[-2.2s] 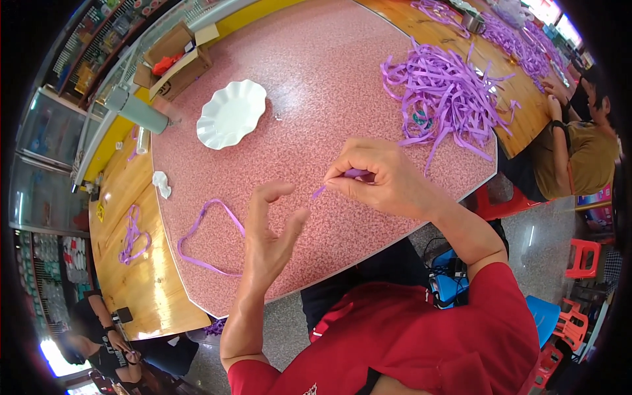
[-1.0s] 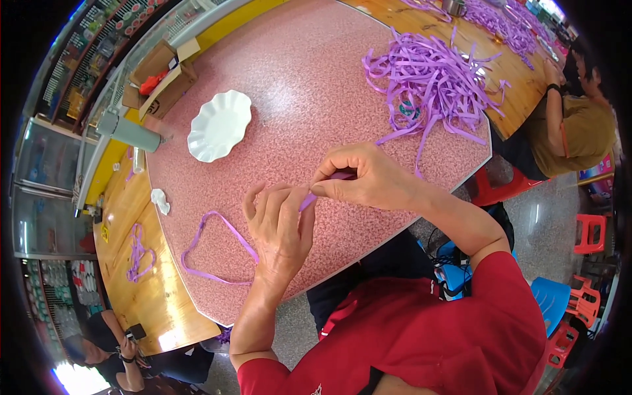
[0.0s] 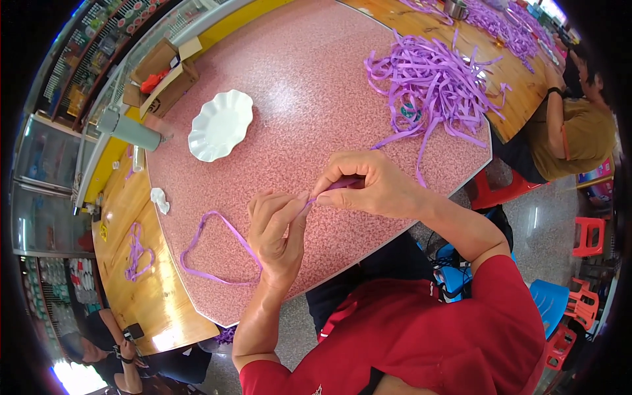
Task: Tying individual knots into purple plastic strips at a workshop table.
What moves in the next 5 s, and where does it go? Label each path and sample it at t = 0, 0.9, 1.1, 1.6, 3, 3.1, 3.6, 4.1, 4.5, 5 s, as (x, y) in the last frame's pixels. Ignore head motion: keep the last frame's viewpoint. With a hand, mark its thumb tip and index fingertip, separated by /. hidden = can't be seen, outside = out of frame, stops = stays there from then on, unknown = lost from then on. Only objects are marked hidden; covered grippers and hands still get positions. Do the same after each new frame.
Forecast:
purple plastic strip: (334, 186) (338, 186) (316, 191) (323, 189) (310, 205) (311, 205) (325, 197) (315, 201) (313, 198) (335, 186)
left hand: (307, 207)/(303, 199) (305, 207)/(301, 202) (301, 215)/(296, 210) (298, 205)/(292, 201) (302, 209)/(297, 202) (303, 210)/(297, 203) (306, 208)/(298, 203) (315, 206)/(307, 201) (306, 205)/(304, 197) (307, 207)/(303, 202)
right hand: (326, 203)/(321, 197) (327, 200)/(327, 194) (326, 187)/(326, 184) (309, 196)/(311, 193) (312, 208)/(316, 208) (311, 207)/(313, 209) (316, 202)/(316, 196) (316, 198)/(319, 204) (317, 198)/(317, 200) (322, 202)/(319, 195)

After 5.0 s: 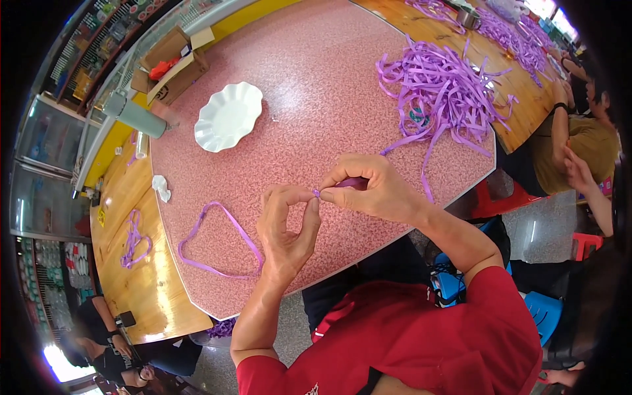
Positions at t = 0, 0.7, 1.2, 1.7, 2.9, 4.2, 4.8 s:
purple plastic strip: (341, 184) (349, 184) (349, 181) (300, 218) (358, 200) (316, 168) (335, 180)
left hand: (312, 203)/(308, 198) (313, 206)/(310, 199) (319, 206)/(313, 195) (291, 224)/(287, 219) (355, 205)/(359, 188) (151, 231)/(147, 230) (363, 187)/(381, 157)
right hand: (328, 199)/(325, 192) (327, 200)/(322, 194) (327, 190)/(330, 188) (310, 216)/(325, 210) (369, 203)/(366, 193) (428, 136)/(423, 134) (400, 194)/(390, 180)

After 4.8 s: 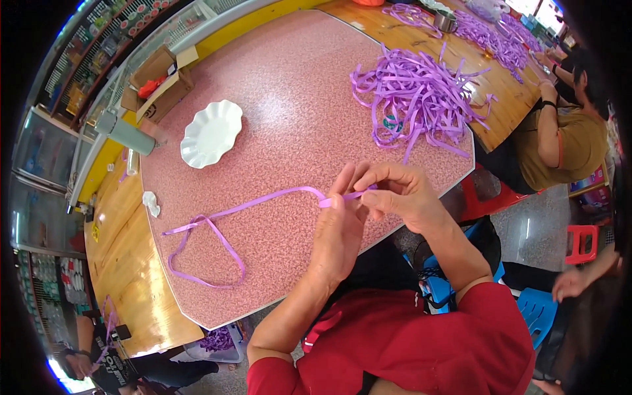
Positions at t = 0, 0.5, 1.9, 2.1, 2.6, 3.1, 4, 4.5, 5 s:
purple plastic strip: (306, 190) (326, 174) (314, 202) (319, 209) (316, 205) (316, 207) (316, 207) (313, 204) (301, 206)
left hand: (333, 195)/(353, 165) (206, 208)/(218, 188) (305, 210)/(305, 203) (303, 210)/(301, 202) (309, 209)/(305, 202) (312, 214)/(308, 212) (319, 221)/(315, 217) (307, 213)/(304, 204) (243, 223)/(244, 218)
right hand: (370, 200)/(359, 187) (467, 143)/(454, 131) (322, 207)/(309, 192) (327, 206)/(305, 183) (324, 203)/(315, 196) (325, 210)/(318, 202) (333, 216)/(325, 211) (327, 213)/(321, 200) (356, 184)/(349, 176)

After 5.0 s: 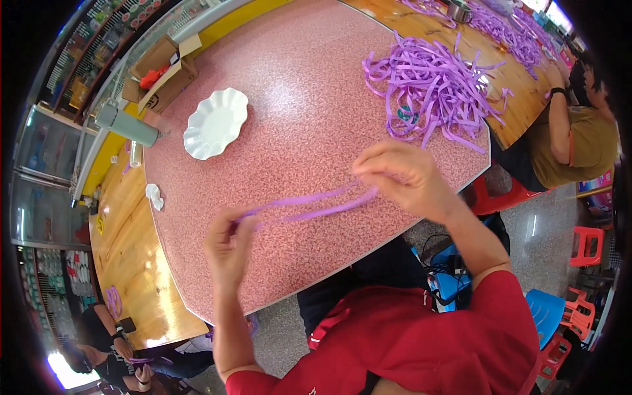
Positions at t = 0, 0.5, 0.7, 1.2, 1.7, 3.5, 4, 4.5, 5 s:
purple plastic strip: (311, 205) (142, 240) (138, 245) stops
purple plastic strip: (421, 158) (421, 158) (423, 182) (368, 189) (324, 220) (319, 222) (323, 221) (323, 209) (313, 213)
left hand: (248, 218)/(249, 212) (106, 253)/(91, 253) (166, 223)/(149, 209) (337, 199)/(348, 201) (314, 215)/(316, 219) (293, 218)/(294, 211) (302, 227)/(299, 215) (266, 227)/(269, 226) (291, 229)/(284, 212)
right hand: (370, 180)/(363, 170) (438, 159)/(424, 147) (419, 176)/(411, 166) (368, 180)/(368, 172) (335, 218)/(324, 205) (313, 224)/(310, 214) (314, 225)/(311, 215) (314, 214)/(308, 206) (314, 213)/(308, 205)

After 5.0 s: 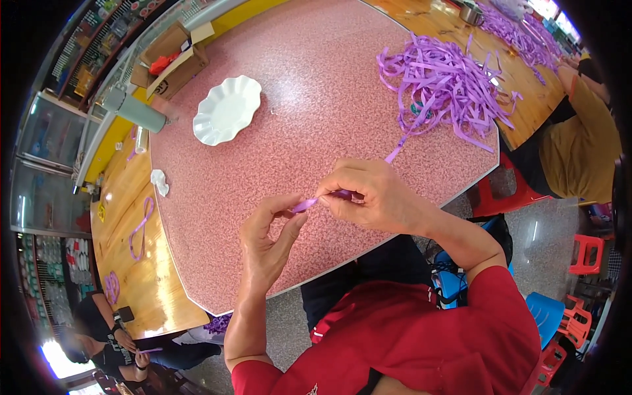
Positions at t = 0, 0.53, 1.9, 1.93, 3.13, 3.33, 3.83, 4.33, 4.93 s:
purple plastic strip: (338, 195) (336, 199) (380, 180) (380, 180) (348, 200) (344, 201) (326, 204) (335, 196) (353, 196)
left hand: (303, 217)/(297, 199) (299, 215)/(297, 212) (308, 220)/(308, 215) (308, 218)/(306, 213) (321, 215)/(311, 208) (316, 211)/(312, 206) (313, 208)/(309, 201) (311, 208)/(304, 201) (317, 210)/(313, 205)
right hand: (329, 201)/(323, 193) (330, 207)/(325, 198) (309, 203)/(311, 211) (310, 202)/(310, 210) (327, 210)/(324, 210) (329, 211)/(327, 207) (326, 198)/(320, 206) (331, 204)/(325, 198) (335, 203)/(327, 195)

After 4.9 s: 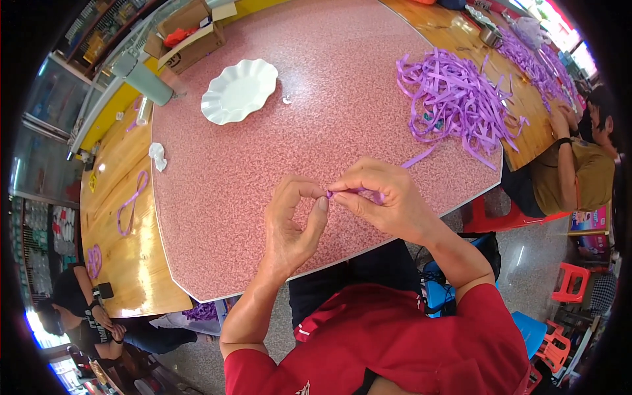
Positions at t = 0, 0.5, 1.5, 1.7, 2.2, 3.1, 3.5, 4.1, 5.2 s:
purple plastic strip: (360, 193) (363, 201) (389, 181) (392, 181) (369, 186) (356, 163) (353, 197) (342, 202) (333, 152)
left hand: (322, 202)/(318, 196) (324, 206)/(319, 200) (298, 227)/(299, 221) (298, 229)/(299, 215) (317, 231)/(312, 222) (253, 206)/(258, 206) (302, 212)/(305, 212) (292, 204)/(308, 211) (219, 206)/(222, 213)
right hand: (343, 197)/(336, 187) (340, 207)/(333, 198) (327, 218)/(330, 212) (322, 224)/(322, 217) (406, 171)/(397, 170) (478, 107)/(487, 95) (329, 212)/(326, 203) (324, 212)/(317, 206) (410, 137)/(410, 128)

